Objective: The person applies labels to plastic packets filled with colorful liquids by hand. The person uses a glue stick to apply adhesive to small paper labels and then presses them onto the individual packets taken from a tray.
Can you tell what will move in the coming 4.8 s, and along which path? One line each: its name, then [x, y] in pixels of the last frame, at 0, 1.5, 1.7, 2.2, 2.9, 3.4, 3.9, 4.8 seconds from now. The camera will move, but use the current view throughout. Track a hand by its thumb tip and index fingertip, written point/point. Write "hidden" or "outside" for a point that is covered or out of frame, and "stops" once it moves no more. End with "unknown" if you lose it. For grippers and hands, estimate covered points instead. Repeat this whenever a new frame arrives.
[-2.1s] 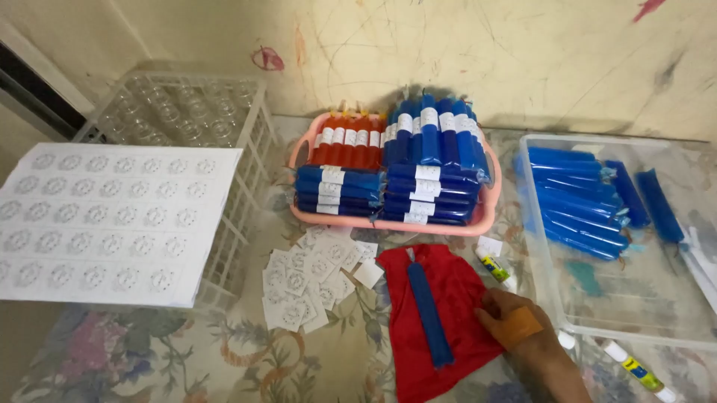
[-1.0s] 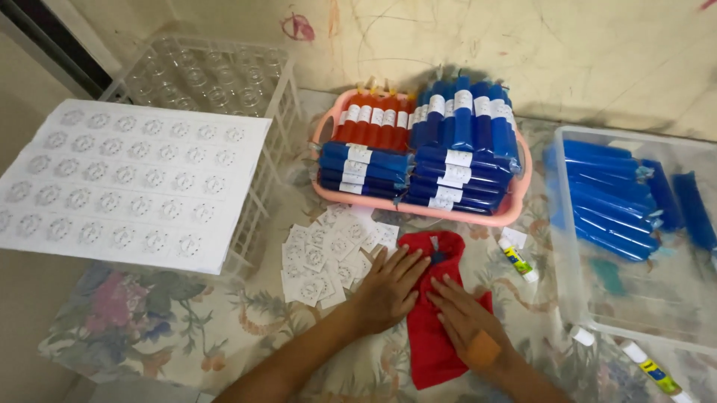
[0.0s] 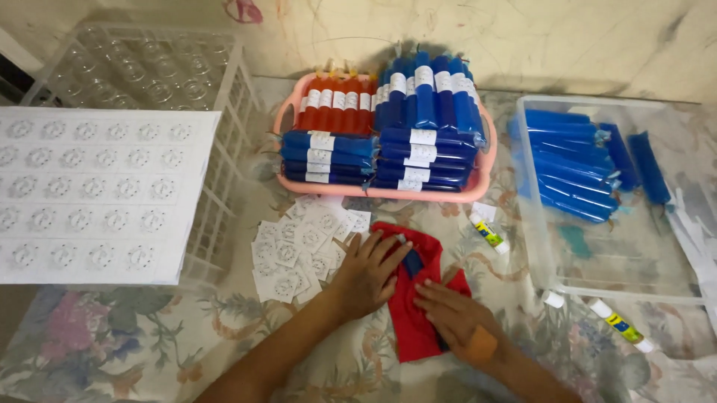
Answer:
red cloth: [419, 297] [416, 290] [423, 292] [423, 291] [432, 292] [428, 295] [433, 292] [430, 275]
blue liquid packet: [426, 287] [431, 301] [432, 301] [438, 316] [439, 314] [436, 294] [418, 297] [418, 297]
left hand: [396, 279]/[410, 245] [414, 350]/[426, 325] [412, 352]/[429, 331] [413, 352]/[429, 335] [409, 355]/[428, 335] [411, 370]/[424, 338] [387, 240]/[395, 226] [352, 207]/[352, 202]
right hand: [431, 318]/[414, 300] [441, 321]/[433, 312] [419, 272]/[410, 268] [451, 334]/[441, 329] [455, 275]/[450, 254] [427, 268]/[428, 240] [471, 235]/[467, 226] [481, 229]/[481, 220]

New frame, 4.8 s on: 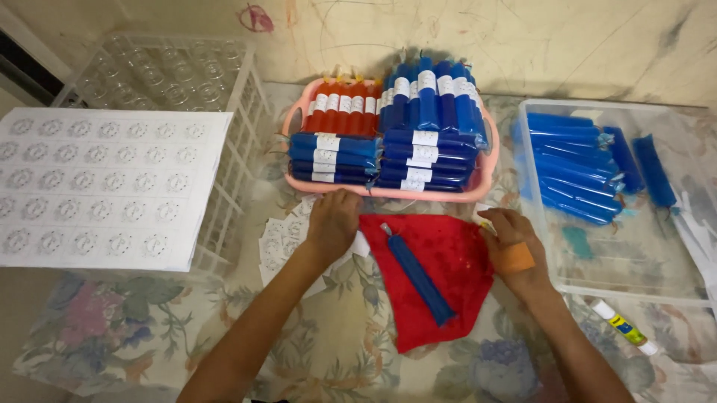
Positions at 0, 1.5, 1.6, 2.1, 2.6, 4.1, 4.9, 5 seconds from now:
red cloth: [431, 275] [442, 299] stops
yellow glue stick: [486, 224] [486, 224] [484, 232] [486, 230] [498, 225] [538, 214] [569, 205] [574, 201]
small white paper label: hidden hidden hidden hidden hidden [499, 235] [480, 236] [468, 233]
small white paper label: [485, 212] [485, 212] [485, 212] [474, 214] [470, 225] [494, 213] hidden hidden
left hand: [356, 208]/[356, 203] [345, 265]/[357, 247] [325, 246]/[328, 230] [319, 244]/[311, 242] [304, 220]/[304, 223] [486, 232]/[487, 228] [470, 234]/[473, 231] [459, 232]/[461, 223]
right hand: [482, 230]/[482, 221] [481, 266]/[469, 247] [491, 254]/[487, 239] [492, 243]/[493, 223] [514, 232]/[505, 214] [538, 223]/[522, 204] [566, 215]/[554, 198] [575, 208]/[559, 195]

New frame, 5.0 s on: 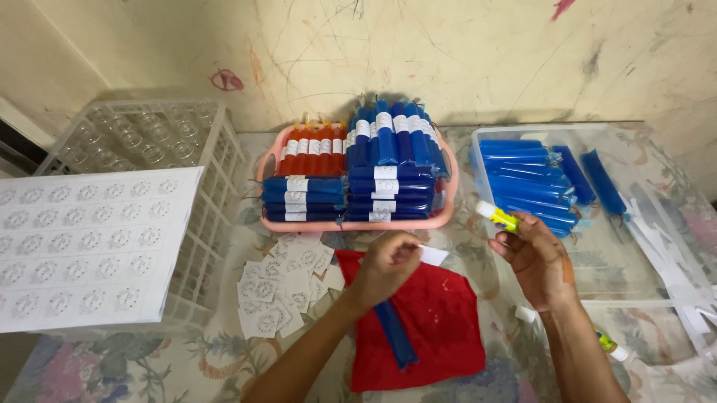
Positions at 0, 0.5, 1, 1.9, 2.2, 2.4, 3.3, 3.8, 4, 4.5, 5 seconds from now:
yellow glue stick: [503, 218] [475, 200] [466, 218] [457, 230] [474, 238] [477, 241] [491, 259] [464, 257] [471, 253] [465, 191] [477, 200]
small white paper label: [432, 256] [386, 242] [390, 253] [390, 257] [386, 253] [386, 254] [390, 242] [404, 264] [393, 257] [398, 214] [407, 247]
left hand: [424, 256]/[426, 248] [373, 239]/[375, 240] [375, 249]/[378, 248] [379, 253]/[381, 252] [373, 251]/[376, 250] [374, 251]/[378, 250] [384, 246]/[381, 245] [397, 269]/[396, 263] [388, 260]/[386, 254] [396, 225]/[386, 211] [400, 247]/[392, 250]
right hand: [524, 224]/[509, 213] [491, 180]/[475, 192] [448, 201]/[450, 196] [423, 213]/[430, 181] [447, 220]/[435, 211] [460, 226]/[450, 221] [467, 235]/[461, 234] [440, 240]/[440, 231] [455, 230]/[450, 217] [488, 177]/[469, 163] [488, 198]/[486, 186]

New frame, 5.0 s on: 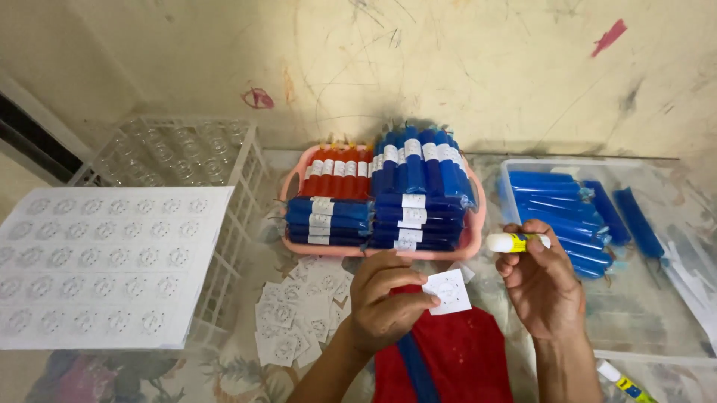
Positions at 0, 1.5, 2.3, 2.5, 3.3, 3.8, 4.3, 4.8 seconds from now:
yellow glue stick: [518, 243] [502, 297] [486, 294] [489, 291] [477, 298] [488, 286] [487, 282] [483, 283]
small white paper label: [447, 292] [453, 283] [440, 263] [442, 267] [457, 274] [446, 268] stops
left hand: [439, 291]/[432, 295] [455, 323]/[448, 294] [433, 275]/[443, 254] [442, 284]/[447, 262] [446, 287]/[454, 266] [435, 278]/[443, 250] [439, 282]/[432, 237] [441, 283]/[418, 230]
right hand: [531, 242]/[527, 229] [504, 303]/[520, 291] [481, 302]/[497, 289] [484, 300]/[504, 289] [471, 307]/[486, 293] [480, 292]/[499, 280] [480, 285]/[498, 274] [479, 285]/[494, 274]

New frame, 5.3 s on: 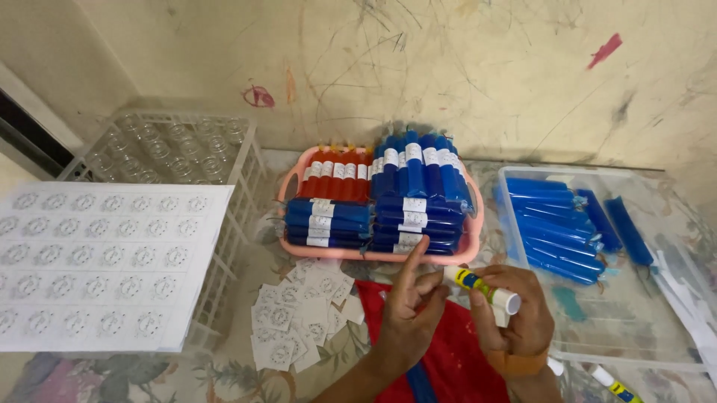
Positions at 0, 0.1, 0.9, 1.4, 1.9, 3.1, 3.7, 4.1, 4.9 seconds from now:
yellow glue stick: [482, 288] [495, 284] [494, 278] [477, 282] [475, 283] [483, 278] [475, 282] [477, 279] [469, 277]
small white paper label: [450, 275] [452, 276] [447, 272] [436, 268] [433, 265] [438, 270] [438, 262] [444, 263] [447, 269]
left hand: [447, 290]/[424, 236] [444, 288]/[422, 236] [436, 281]/[411, 230] [430, 273]/[411, 232] [426, 270]/[408, 230] [429, 273]/[411, 231] [418, 265]/[411, 233] [392, 264]/[412, 235] [437, 282]/[417, 237]
right hand: [479, 290]/[494, 278] [488, 285]/[502, 273] [489, 282]/[505, 273] [471, 286]/[485, 274] [468, 286]/[480, 276] [479, 281]/[490, 271] [469, 283]/[478, 271] [469, 281]/[478, 272] [463, 280]/[472, 271]

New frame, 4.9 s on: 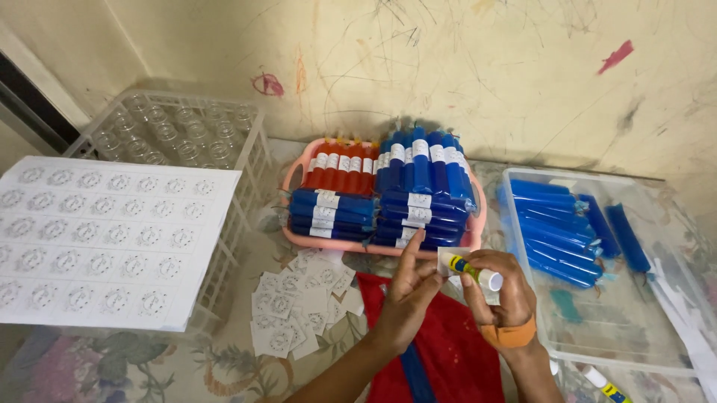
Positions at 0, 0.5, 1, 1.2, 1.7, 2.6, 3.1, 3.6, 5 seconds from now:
yellow glue stick: [473, 271] [465, 276] [474, 268] [476, 268] [464, 275] [482, 264] [492, 260] [481, 265] [482, 262]
left hand: [441, 274]/[422, 230] [438, 276]/[420, 227] [437, 270]/[413, 228] [431, 267]/[412, 226] [433, 267]/[416, 228] [440, 277]/[429, 227] [434, 266]/[415, 223] [430, 262]/[412, 222] [409, 255]/[421, 230]
right hand: [466, 274]/[476, 265] [461, 277]/[468, 266] [469, 271]/[478, 260] [471, 271]/[481, 262] [460, 276]/[471, 268] [478, 266]/[489, 254] [487, 262]/[498, 251] [477, 265]/[486, 255] [476, 264]/[485, 253]

